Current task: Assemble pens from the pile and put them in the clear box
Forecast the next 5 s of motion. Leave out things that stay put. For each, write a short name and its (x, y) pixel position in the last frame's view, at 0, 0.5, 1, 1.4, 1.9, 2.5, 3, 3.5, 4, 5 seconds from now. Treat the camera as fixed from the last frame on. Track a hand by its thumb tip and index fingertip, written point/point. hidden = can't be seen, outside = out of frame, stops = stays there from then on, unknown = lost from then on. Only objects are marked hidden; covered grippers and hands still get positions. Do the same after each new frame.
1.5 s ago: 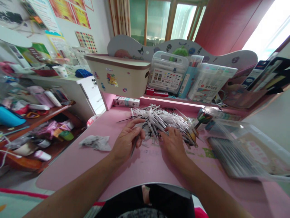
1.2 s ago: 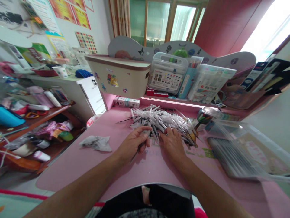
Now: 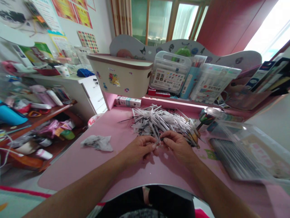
translucent pen barrel: (153, 147) (153, 146) (154, 146) (155, 148) (155, 147) (155, 147) (155, 147) (137, 133) (141, 135) (148, 133)
left hand: (160, 146)/(158, 146) (159, 145)/(159, 145) (157, 148)/(157, 150) (159, 152)/(159, 154) (159, 151)/(159, 155) (157, 152)/(157, 157) (157, 149)/(157, 152) (138, 125)/(138, 124) (144, 130)/(142, 128) (149, 130)/(148, 132)
right hand: (162, 140)/(161, 138) (161, 141)/(159, 139) (162, 143)/(158, 141) (161, 142)/(163, 150) (162, 143)/(164, 150) (162, 143)/(163, 148) (162, 141)/(161, 146) (147, 152)/(144, 152) (152, 150)/(149, 149) (161, 139)/(164, 140)

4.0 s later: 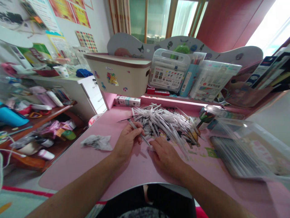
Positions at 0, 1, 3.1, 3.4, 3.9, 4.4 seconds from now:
translucent pen barrel: (140, 134) (148, 132) (266, 127) (247, 144) hidden hidden
left hand: (143, 129)/(141, 127) (148, 129)/(148, 131) (161, 149)/(163, 148) (159, 146)/(160, 146) (157, 144)/(158, 145) (150, 133)/(153, 137)
right hand: (152, 149)/(149, 148) (161, 137)/(164, 139) (262, 117)/(265, 114) (238, 136)/(239, 132) (238, 136)/(227, 135) (213, 126)/(208, 122)

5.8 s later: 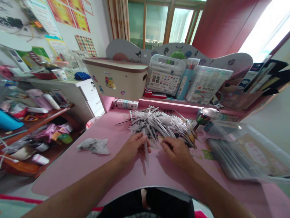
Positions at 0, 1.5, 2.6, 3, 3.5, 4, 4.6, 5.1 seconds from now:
translucent pen barrel: (146, 148) (150, 160) (150, 155) (147, 159) (148, 159) (150, 159) (154, 157) (155, 157)
left hand: (150, 137)/(148, 143) (162, 156)/(162, 154) (158, 153)/(159, 151) (158, 149)/(160, 149) (159, 154)/(161, 153) (160, 158)/(162, 156) (159, 161)/(162, 163) (159, 162)/(161, 165)
right hand: (164, 144)/(164, 148) (169, 138)/(170, 136) (174, 137)/(172, 138) (165, 143)/(165, 145) (165, 144)/(164, 141) (162, 147)/(162, 146) (163, 145)/(166, 151) (163, 146)/(168, 155)

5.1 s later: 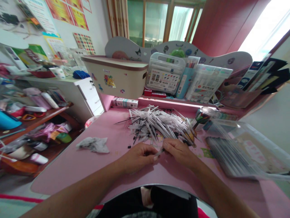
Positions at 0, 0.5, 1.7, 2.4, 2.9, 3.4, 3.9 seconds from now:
translucent pen barrel: (155, 156) (155, 155) (155, 155) (145, 156) (146, 137) stops
right hand: (162, 145)/(168, 153) (162, 146)/(167, 154) (163, 145)/(168, 154) (194, 140)/(192, 139) (176, 132)/(178, 132) (164, 137)/(168, 138) (162, 139)/(164, 140)

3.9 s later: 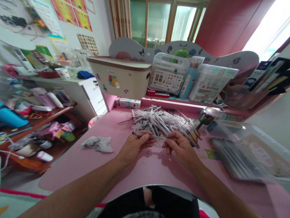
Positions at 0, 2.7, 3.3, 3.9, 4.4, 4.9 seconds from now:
translucent pen barrel: (151, 136) (255, 144) hidden hidden hidden hidden
translucent pen barrel: hidden hidden hidden hidden (170, 136) (154, 144)
left hand: (152, 134)/(151, 134) (152, 140)/(152, 128) (147, 135)/(145, 124) (148, 135)/(148, 127) (160, 144)/(160, 137) (156, 140)/(157, 143)
right hand: (165, 140)/(167, 141) (245, 134)/(246, 130) (245, 136)/(235, 132) (188, 148)/(189, 152) (180, 148)/(182, 152) (185, 134)/(182, 137)

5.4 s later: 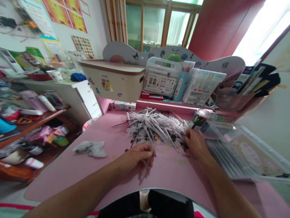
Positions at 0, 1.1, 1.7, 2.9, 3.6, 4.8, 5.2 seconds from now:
translucent pen barrel: (147, 163) (150, 164) (151, 157) (149, 153) (150, 154) (152, 158) (152, 157)
left hand: (154, 154)/(154, 155) (158, 166)/(161, 160) (157, 163)/(161, 153) (155, 155)/(156, 149) (155, 156)/(156, 150) (156, 161)/(160, 156) (156, 161)/(159, 157)
right hand: (187, 137)/(186, 137) (170, 139)/(171, 139) (181, 134)/(179, 134) (165, 154)/(168, 149) (161, 150)/(163, 147) (160, 150)/(165, 159) (160, 152)/(164, 159)

